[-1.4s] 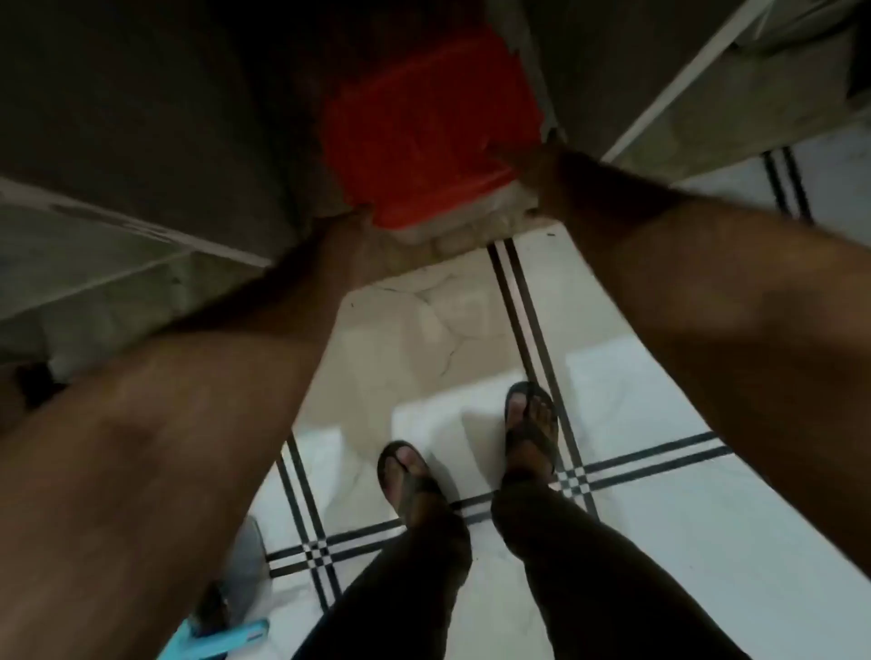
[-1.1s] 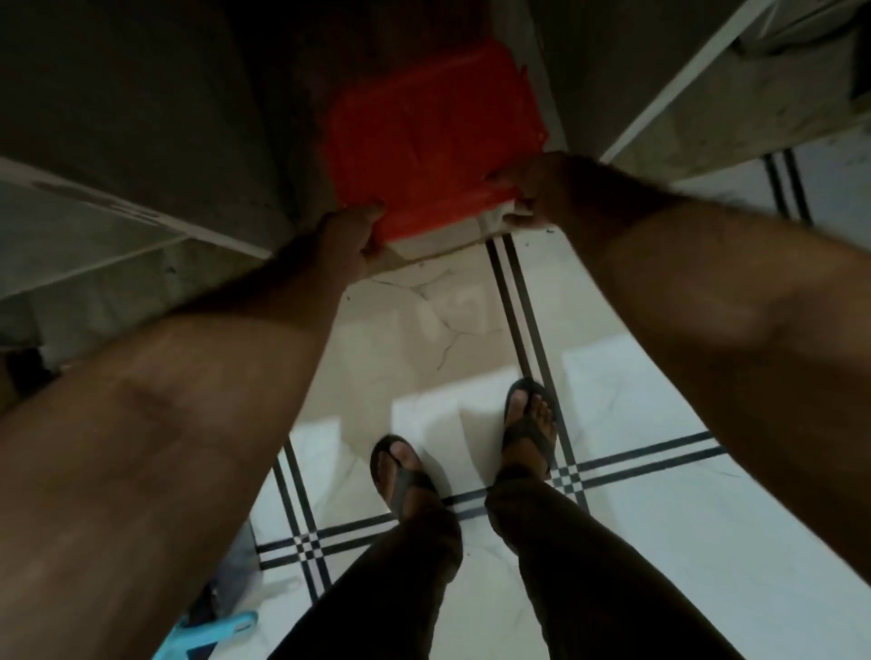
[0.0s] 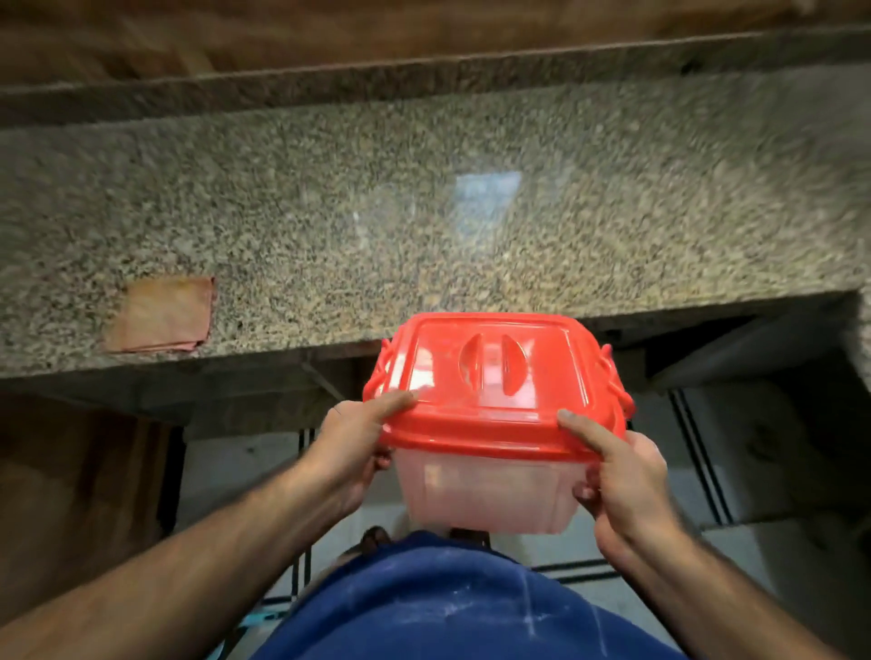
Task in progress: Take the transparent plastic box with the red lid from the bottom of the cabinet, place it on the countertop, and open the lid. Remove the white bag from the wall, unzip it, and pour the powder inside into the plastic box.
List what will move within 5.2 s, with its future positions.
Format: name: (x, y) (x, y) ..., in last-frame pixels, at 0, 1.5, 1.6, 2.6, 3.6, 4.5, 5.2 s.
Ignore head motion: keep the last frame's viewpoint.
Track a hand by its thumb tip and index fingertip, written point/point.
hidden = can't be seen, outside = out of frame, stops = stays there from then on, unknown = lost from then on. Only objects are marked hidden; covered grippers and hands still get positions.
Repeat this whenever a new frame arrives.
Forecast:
transparent plastic box: (490, 476) (395, 176) (397, 179) (397, 179) (400, 129) stops
red plastic lid: (495, 378) (374, 51) (377, 57) (377, 58) outside (556, 129) (505, 171)
left hand: (414, 398)/(411, 408) (260, 81)/(278, 133) (280, 82)/(292, 121) (265, 87)/(274, 96) (390, 37)/(384, 45) (456, 137)/(422, 151) outside/(226, 6)
right hand: (560, 410)/(576, 420) (498, 52)/(492, 97) (483, 56)/(489, 100) (495, 45)/(482, 92) outside (523, 215)/(509, 195) outside

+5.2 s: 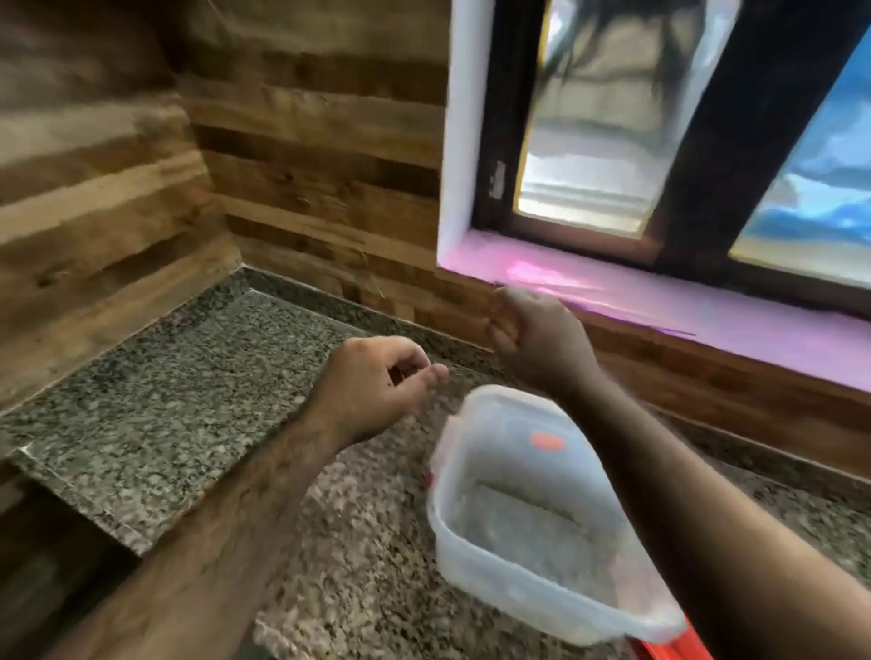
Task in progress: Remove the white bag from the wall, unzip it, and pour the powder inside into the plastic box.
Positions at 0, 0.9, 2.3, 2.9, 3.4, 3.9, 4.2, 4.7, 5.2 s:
white zippered bag: hidden outside (346, 417) (345, 480) (336, 478) (341, 471) (347, 467) (358, 447) (357, 450)
left hand: (443, 368)/(427, 374) outside (299, 388)/(256, 421) (276, 524)/(253, 544) (242, 515)/(223, 515) (310, 514)/(286, 543) (312, 527)/(277, 556) (317, 528)/(273, 548) (344, 443)/(318, 464)
right hand: (490, 326)/(495, 313) outside (370, 323)/(367, 330) (327, 445)/(322, 422) (282, 484)/(298, 485) (300, 468)/(318, 470) (359, 383)/(361, 388) (413, 304)/(425, 305) (368, 383)/(414, 391)

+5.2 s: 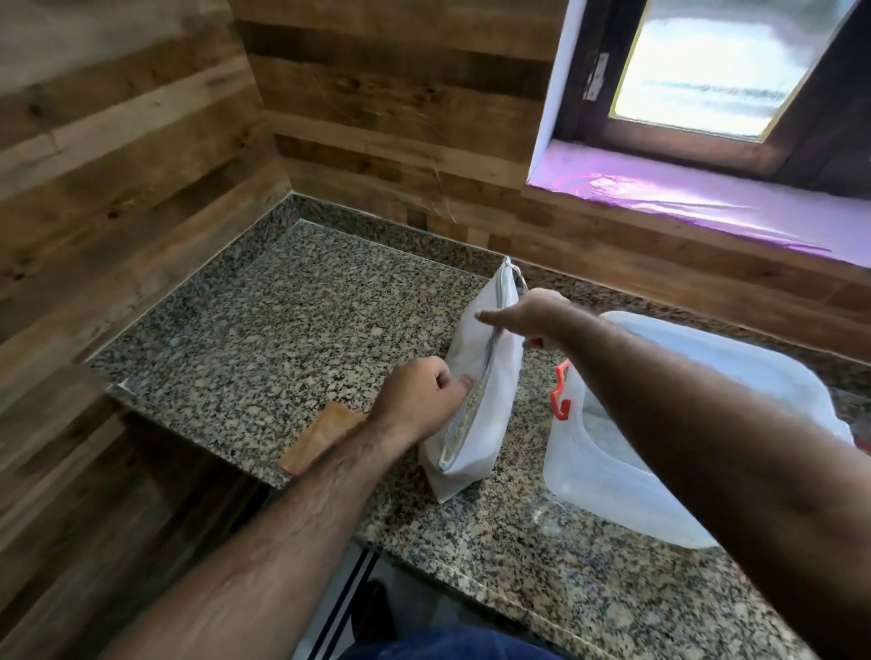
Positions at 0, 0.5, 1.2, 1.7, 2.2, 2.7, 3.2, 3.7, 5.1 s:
white zippered bag: (476, 381) (474, 382) (469, 380) (454, 335) (489, 177) (539, 125) (648, 173) (673, 241) (697, 296)
left hand: (471, 375)/(446, 395) (460, 375)/(441, 390) (466, 373)/(437, 405) (393, 256)/(399, 299) (362, 44)/(419, 104) outside/(407, 11) outside outside (810, 58)/(790, 95)
right hand: (478, 313)/(519, 321) (516, 304)/(529, 332) (502, 321)/(508, 335) (463, 250)/(495, 273) outside/(492, 28) outside/(705, 25) (847, 50)/(850, 152) (820, 180)/(814, 258) (794, 318)/(759, 353)

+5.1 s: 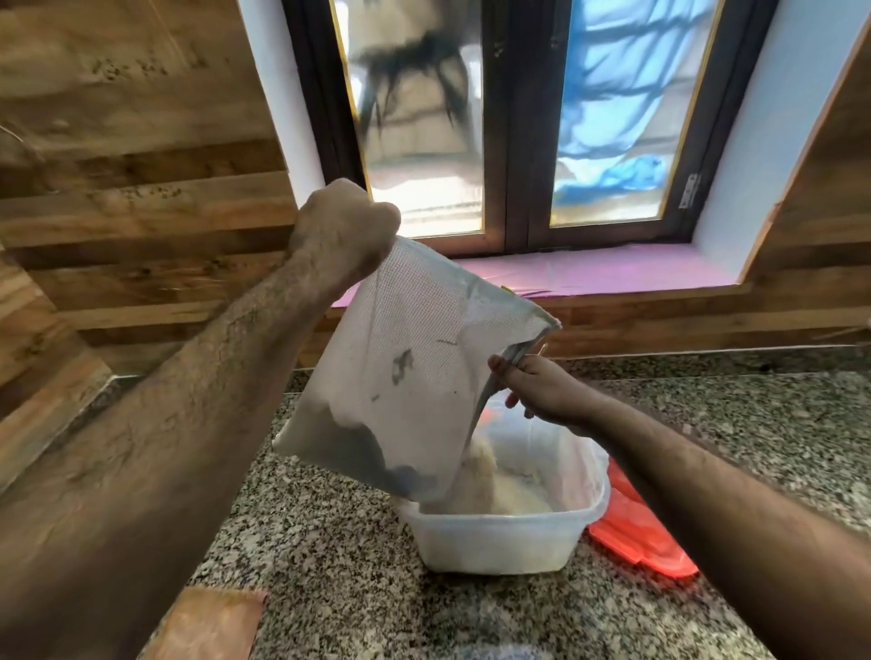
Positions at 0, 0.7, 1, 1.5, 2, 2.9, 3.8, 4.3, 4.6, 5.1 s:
white zippered bag: (408, 367) (436, 381) (440, 382) (432, 383) (426, 391) (468, 388) (480, 405) (484, 418) (484, 413) (491, 410)
left hand: (378, 219)/(373, 241) (428, 221)/(417, 245) (449, 220)/(424, 249) (342, 332)/(321, 359) (277, 403)/(314, 408) (306, 304)/(342, 336) (378, 307)/(380, 322) (372, 320)/(383, 327) (372, 315)/(391, 321) (336, 284)/(356, 288)
right hand: (490, 356)/(486, 387) (488, 300)/(481, 300) (475, 277)/(473, 275) (493, 286)/(488, 297) (499, 308)/(494, 315) (595, 298)/(538, 316) (503, 321)/(524, 294) (455, 354)/(485, 352) (468, 331)/(484, 338) (477, 324)/(494, 333)

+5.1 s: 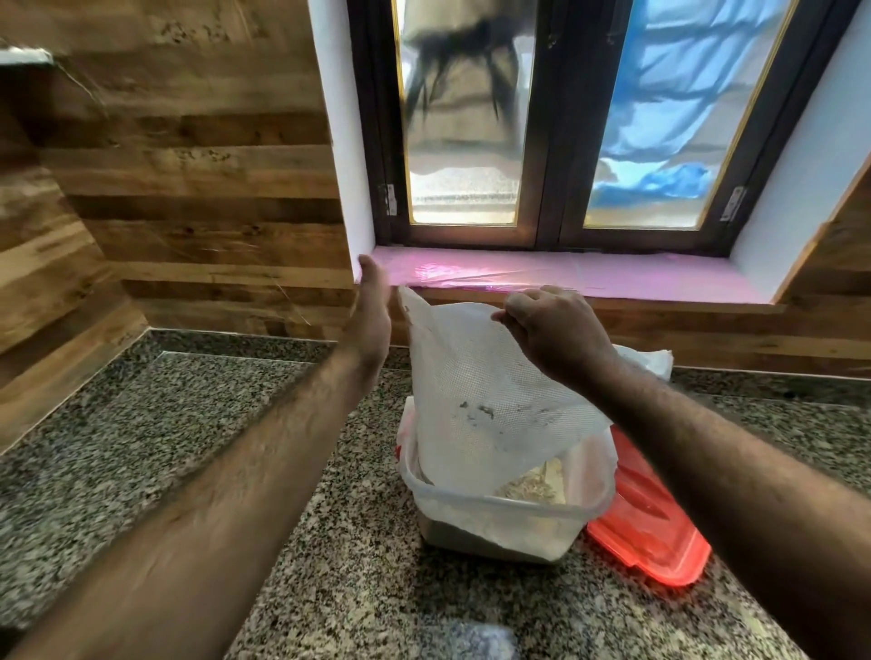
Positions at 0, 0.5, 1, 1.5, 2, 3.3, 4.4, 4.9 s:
white zippered bag: (504, 395) (518, 402) (524, 408) (516, 402) (509, 415) (487, 390) (457, 332) (412, 362)
left hand: (369, 255)/(386, 264) (486, 365)/(452, 284) (505, 385)/(466, 295) (504, 400)/(455, 295) (472, 348)/(429, 342) (466, 314)/(432, 316) (338, 293)/(325, 341) (317, 320)/(332, 352)
right hand: (500, 310)/(516, 321) (500, 318)/(516, 324) (498, 312)/(515, 322) (480, 314)/(501, 324) (481, 324)/(497, 329) (615, 304)/(557, 350) (602, 317)/(523, 311) (510, 298)/(455, 303)

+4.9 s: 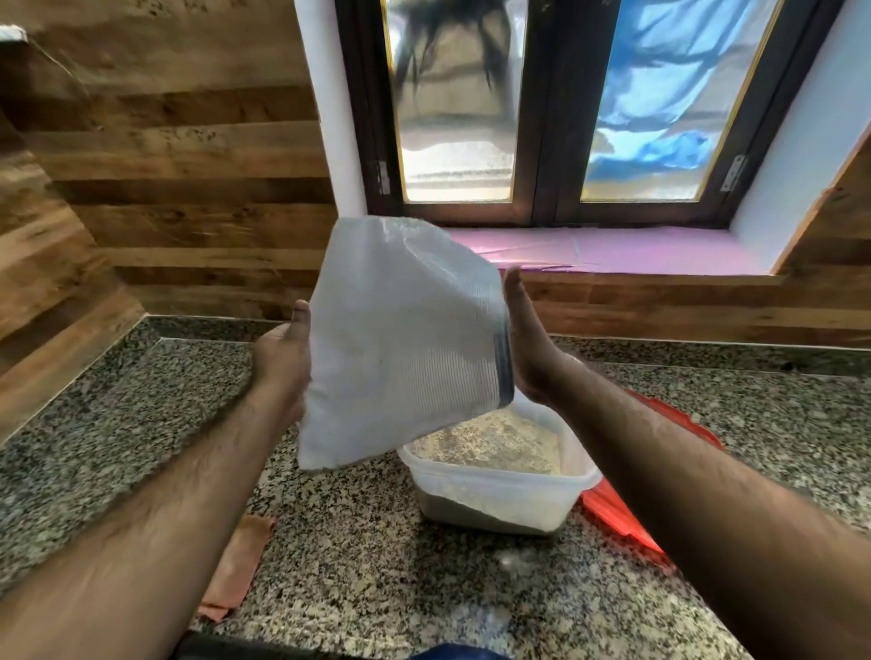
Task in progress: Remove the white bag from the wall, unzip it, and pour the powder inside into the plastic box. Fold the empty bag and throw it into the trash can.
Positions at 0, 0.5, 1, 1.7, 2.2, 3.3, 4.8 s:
red plastic lid: (642, 483) (642, 483) (642, 483) (642, 483) (642, 483) (642, 483) (508, 381)
white zippered bag: (401, 337) (403, 370) (311, 412) (319, 450) (337, 448) (334, 462) (334, 462)
left hand: (308, 300)/(325, 332) (345, 329)/(353, 355) (274, 386)/(269, 393) (304, 452)/(290, 430) (325, 468)/(328, 427) (563, 486)/(533, 463) (433, 352)/(412, 346)
right hand: (497, 269)/(445, 279) (440, 309)/(430, 311) (332, 404)/(362, 375) (336, 450)/(380, 398) (320, 495)/(352, 453) (634, 376)/(630, 377) (605, 346)/(594, 380)

